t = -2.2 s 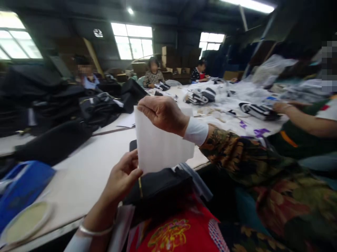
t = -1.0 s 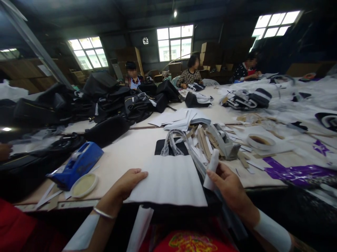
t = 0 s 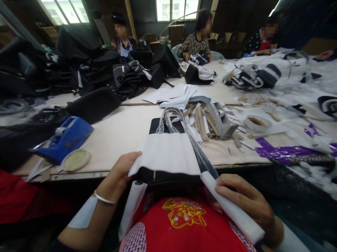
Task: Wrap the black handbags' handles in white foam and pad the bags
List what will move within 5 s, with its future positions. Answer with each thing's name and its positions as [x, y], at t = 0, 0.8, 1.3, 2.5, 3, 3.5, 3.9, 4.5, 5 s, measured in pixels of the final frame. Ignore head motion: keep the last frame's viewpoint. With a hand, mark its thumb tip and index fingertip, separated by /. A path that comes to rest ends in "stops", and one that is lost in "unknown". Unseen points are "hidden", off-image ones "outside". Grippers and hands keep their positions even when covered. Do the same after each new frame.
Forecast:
white foam sheet: [167, 154] [169, 156] [164, 165] stops
foam-wrapped short strap: [232, 206] [227, 207] [203, 182] [190, 166] [188, 158] [186, 158] [185, 159] [181, 157] [189, 173]
foam-wrapped short strap: [132, 208] [132, 208] [132, 208] [115, 239] [135, 193] [129, 194] [130, 190] [136, 178] [136, 175]
long black strap in clear sleeve: [200, 153] [200, 153] [200, 153] [200, 153] [200, 153] [200, 153] [200, 153] [200, 153] [193, 143]
left hand: [144, 154]/[143, 158] [173, 188]/[185, 170] [188, 190]/[198, 178] [140, 204]/[135, 201] [143, 189]/[141, 177] [139, 193]/[144, 172] [144, 188]/[145, 189] [144, 179]/[137, 165] [137, 170]/[142, 167]
right hand: [221, 201]/[216, 191] [213, 203]/[210, 190] [198, 185]/[194, 177] [153, 198]/[153, 197] [188, 176]/[182, 171] [182, 179]/[177, 174] [173, 187]/[170, 185] [181, 171]/[175, 167] [191, 135]/[191, 135]

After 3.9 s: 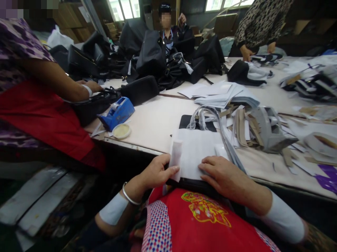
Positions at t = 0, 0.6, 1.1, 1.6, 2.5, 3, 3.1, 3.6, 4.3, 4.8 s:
foam-wrapped short strap: [221, 154] [223, 149] [234, 167] stops
foam-wrapped short strap: [175, 161] [178, 154] [180, 151] [180, 159] stops
long black strap in clear sleeve: [230, 143] [230, 143] [228, 143] [232, 127] [211, 118] [207, 111] [207, 107] [199, 100] [202, 113] [202, 116]
left hand: [177, 167]/[177, 168] [177, 160]/[172, 147] [173, 150]/[177, 149] [186, 124]/[186, 129] [199, 87]/[202, 89] [215, 100]/[216, 104] [215, 100]/[216, 104] [205, 117]/[207, 121] [197, 123]/[192, 126] [202, 132]/[197, 138]
right hand: [203, 176]/[200, 174] [219, 163]/[212, 158] [229, 135]/[227, 135] [239, 129]/[236, 132] [217, 138]/[213, 147] unknown

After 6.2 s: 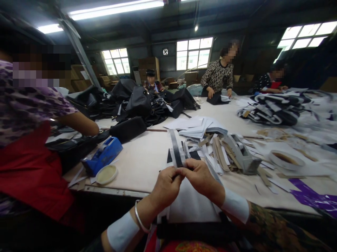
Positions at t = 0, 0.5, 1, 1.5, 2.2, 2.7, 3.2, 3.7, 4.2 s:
long black strap in clear sleeve: [177, 150] [177, 152] [173, 155] [179, 161] [177, 166] [177, 165] [179, 165] [179, 171] [181, 171]
left hand: [184, 174]/[184, 180] [182, 171]/[181, 175] [175, 165]/[174, 172] [182, 182]/[184, 183] [179, 180]/[175, 186] [181, 167]/[175, 175] [180, 179]/[178, 184] [182, 160]/[182, 161] [176, 159]/[174, 159]
right hand: [179, 169]/[184, 175] [180, 174]/[183, 178] [178, 174]/[177, 179] [181, 164]/[187, 171] [177, 164]/[182, 171] [177, 179]/[180, 184] [177, 168]/[184, 171] [177, 176]/[183, 179] [180, 168]/[186, 173]

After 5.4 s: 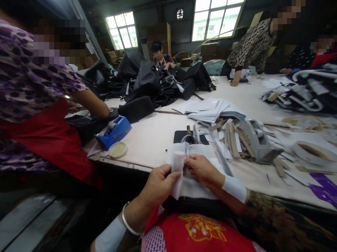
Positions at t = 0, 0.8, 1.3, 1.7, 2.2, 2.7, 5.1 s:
foam-wrapped short strap: [177, 174] [178, 172] [178, 169] [177, 169] [177, 170] [176, 164] hidden
right hand: [181, 158]/[189, 163] [185, 169]/[183, 175] [182, 173]/[188, 184] [180, 187]/[183, 196] [181, 187]/[184, 194] [181, 174]/[186, 183] [283, 150]/[289, 158]

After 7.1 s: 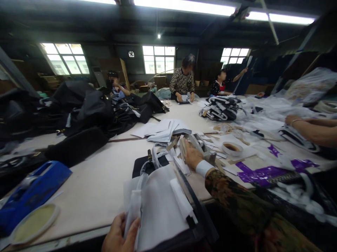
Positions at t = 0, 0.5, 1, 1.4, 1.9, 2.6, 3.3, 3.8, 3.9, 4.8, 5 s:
brown cardboard strip: hidden hidden hidden hidden hidden hidden hidden hidden hidden [174, 144] [169, 166]
right hand: [186, 155]/[187, 140] [191, 157]/[191, 144] [183, 166]/[181, 155] [183, 165]/[183, 156] [179, 160]/[177, 150] [179, 160]/[172, 149] [180, 159]/[175, 149] [180, 159]/[175, 151] [180, 159]/[175, 151] [169, 143]/[165, 135] [160, 152]/[164, 135]

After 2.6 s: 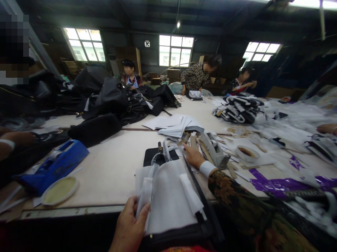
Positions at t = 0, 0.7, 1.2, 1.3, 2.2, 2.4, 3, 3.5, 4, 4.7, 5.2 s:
foam-wrapped short strap: [145, 197] [144, 197] [145, 197] [145, 197] [144, 196] [144, 198] [142, 205] [140, 201] stops
long black strap in clear sleeve: [153, 170] [153, 170] [153, 170] [153, 170] [152, 170] [152, 171] [149, 171] [146, 177] [148, 174] [149, 173] [151, 180]
brown cardboard strip: hidden hidden hidden hidden [188, 139] [183, 160] [168, 223] [172, 225] [168, 225] outside [173, 210]
left hand: [149, 203]/[145, 199] [149, 203]/[144, 199] [149, 203]/[144, 199] [148, 203]/[144, 199] [146, 203]/[144, 201] [147, 203]/[145, 201] [146, 212]/[135, 186] [145, 213]/[144, 191] [144, 213]/[133, 188] [143, 210]/[133, 189] [141, 206]/[140, 194]
right hand: [189, 156]/[183, 144] [190, 156]/[186, 145] [190, 155]/[185, 146] [190, 155]/[185, 146] [183, 137]/[180, 129] [176, 145]/[180, 129] [147, 195]/[152, 161] [149, 199]/[155, 168] [151, 208]/[150, 202] outside [151, 196]/[152, 202]

